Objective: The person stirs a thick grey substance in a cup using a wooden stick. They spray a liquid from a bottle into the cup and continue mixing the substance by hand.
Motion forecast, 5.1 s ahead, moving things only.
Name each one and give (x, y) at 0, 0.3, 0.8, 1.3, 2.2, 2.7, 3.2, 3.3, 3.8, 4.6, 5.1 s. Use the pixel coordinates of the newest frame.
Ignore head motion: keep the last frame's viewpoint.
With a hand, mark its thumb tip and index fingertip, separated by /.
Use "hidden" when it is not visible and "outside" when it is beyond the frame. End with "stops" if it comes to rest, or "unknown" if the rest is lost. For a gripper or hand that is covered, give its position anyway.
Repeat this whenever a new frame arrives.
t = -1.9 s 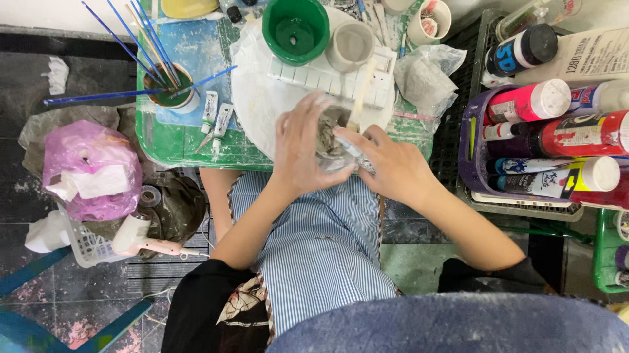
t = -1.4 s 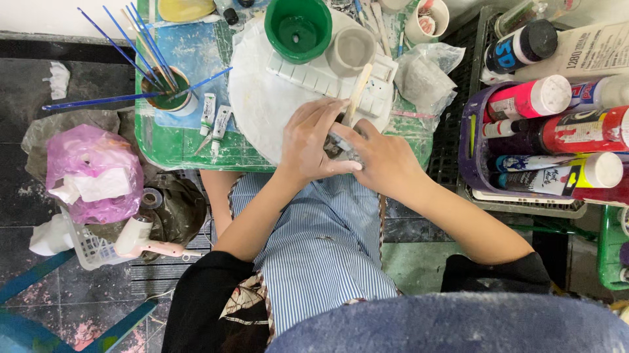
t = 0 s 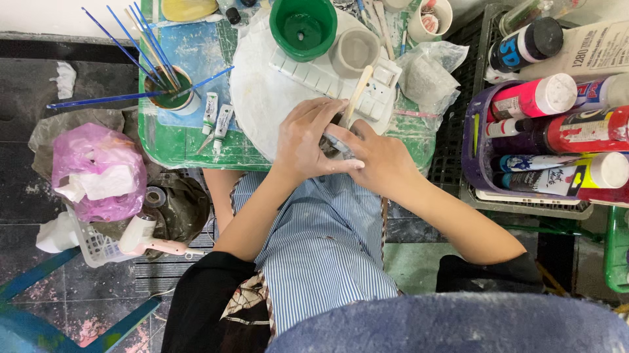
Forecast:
cup of grey clay paste: (329, 140) (328, 141) (329, 141) (327, 142) (316, 134) (317, 132) (313, 136) (313, 136) (321, 145) (324, 149) (325, 143)
wooden stirring stick: (357, 97) (357, 97) (357, 97) (357, 97) (357, 97) (357, 97) (357, 97) (357, 97) (353, 123) (327, 147) (342, 168)
small clear spray bottle: (341, 146) (341, 146) (341, 146) (340, 147) (337, 148) (344, 141) (425, 137) (422, 137) (405, 131) stops
left hand: (363, 163)/(342, 102) (362, 163)/(342, 100) (361, 163)/(341, 102) (360, 167)/(341, 98) (294, 146)/(314, 77) (300, 148)/(317, 81) (315, 170)/(284, 90) (322, 175)/(288, 94) (328, 172)/(305, 107) (327, 175)/(317, 119) (327, 174)/(314, 109)
right hand: (350, 166)/(330, 124) (350, 167)/(330, 125) (347, 165)/(329, 123) (347, 169)/(329, 123) (342, 166)/(322, 126) (339, 164)/(334, 117) (405, 136)/(450, 120) (402, 138)/(448, 122) (364, 109)/(358, 106) (354, 169)/(341, 155) (370, 164)/(359, 172)

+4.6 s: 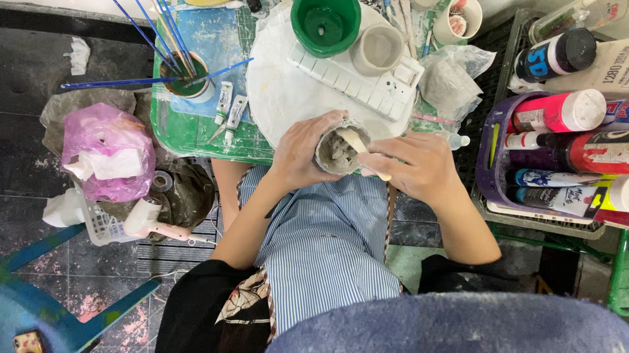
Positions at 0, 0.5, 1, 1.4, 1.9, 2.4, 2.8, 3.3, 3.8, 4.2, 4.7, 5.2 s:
cup of grey clay paste: (342, 148) (343, 142) (343, 142) (346, 141) (334, 137) (335, 141) (337, 141) (338, 139) (338, 140) (341, 140) (351, 140) (349, 140)
wooden stirring stick: (365, 155) (369, 174) (375, 160) (379, 159) (363, 156) (377, 145) (372, 138) (369, 149) (363, 157) (375, 149) (381, 156) (397, 158)
left hand: (342, 175)/(337, 117) (342, 173)/(335, 107) (343, 173)/(332, 106) (344, 173)/(334, 106) (339, 167)/(327, 102) (337, 171)/(329, 106) (341, 168)/(331, 105) (340, 170)/(327, 103) (337, 172)/(332, 104) stops
right hand: (371, 171)/(361, 157) (387, 167)/(375, 174) (385, 165)/(381, 163) (387, 157)/(391, 158) (362, 161)/(362, 158) (388, 142)/(384, 141) (379, 137)/(371, 140) (375, 148)/(374, 142) (370, 155)/(366, 154) (378, 153)/(380, 151) (407, 149)/(395, 152) (431, 163)/(425, 157)

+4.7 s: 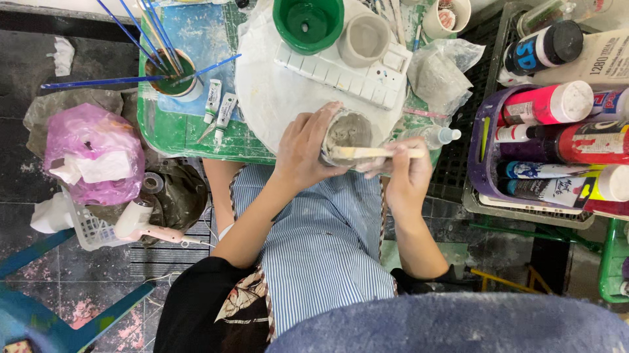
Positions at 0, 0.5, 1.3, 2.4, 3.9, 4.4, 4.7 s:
wooden stirring stick: (377, 153) (392, 154) (363, 161) (366, 160) (396, 151) (366, 144) (389, 143)
right hand: (403, 146)/(391, 149) (427, 160)/(421, 154) (377, 165)/(374, 167) (379, 163)/(377, 160) (411, 158)/(407, 155) (376, 147)/(376, 146) (401, 150)/(403, 145)

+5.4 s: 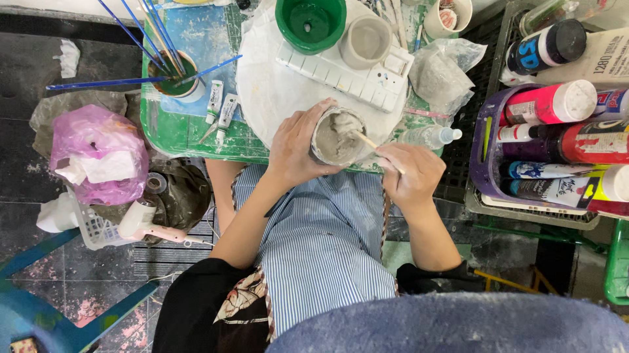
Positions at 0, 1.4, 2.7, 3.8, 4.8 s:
wooden stirring stick: (374, 146) (380, 157) (397, 152) (385, 148) (403, 140)
right hand: (381, 152)/(383, 151) (413, 174)/(405, 162) (426, 163)/(418, 157) (419, 161)/(412, 158) (444, 155)/(435, 147)

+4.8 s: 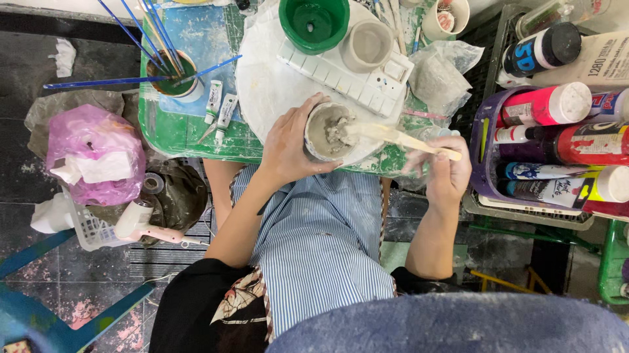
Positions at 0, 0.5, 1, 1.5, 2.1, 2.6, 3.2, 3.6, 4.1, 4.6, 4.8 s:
cup of grey clay paste: (331, 132) (332, 132) (334, 134) (329, 142) (334, 136) (341, 140) stops
wooden stirring stick: (403, 140) (395, 136) (432, 142) (396, 131) (379, 166) (378, 147) (381, 158) (373, 155) (384, 147) (379, 147) (369, 155)
left hand: (335, 167)/(320, 94) (336, 166)/(320, 96) (331, 168)/(327, 98) (324, 170)/(330, 106) (330, 166)/(330, 102) (333, 166)/(338, 107) (342, 167)/(340, 108) (336, 167)/(338, 105) (337, 167)/(339, 108) (339, 167)/(339, 103) (340, 165)/(339, 103)
right hand: (443, 155)/(434, 147) (440, 127)/(424, 136) (484, 141)/(469, 139) (427, 134)/(426, 129) (406, 168)/(402, 166) (381, 167)/(391, 161) (411, 153)/(403, 156) (391, 158)/(385, 162) (393, 153)/(388, 148) (397, 147)/(392, 151) (384, 155)/(379, 156)

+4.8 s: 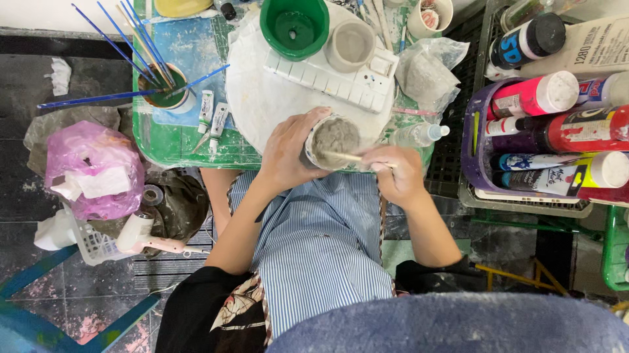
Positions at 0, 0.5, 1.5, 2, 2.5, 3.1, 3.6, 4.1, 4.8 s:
wooden stirring stick: (358, 159) (377, 144) (358, 144) (376, 163) (385, 155) (385, 139) (379, 137) (374, 140) (406, 141)
right hand: (372, 158)/(368, 159) (388, 145)/(387, 145) (374, 163)/(362, 150) (392, 153)/(386, 161) (409, 152)/(402, 154) (448, 134)/(431, 140) (421, 130)/(402, 134) (414, 131)/(398, 140) (451, 142)/(438, 148)

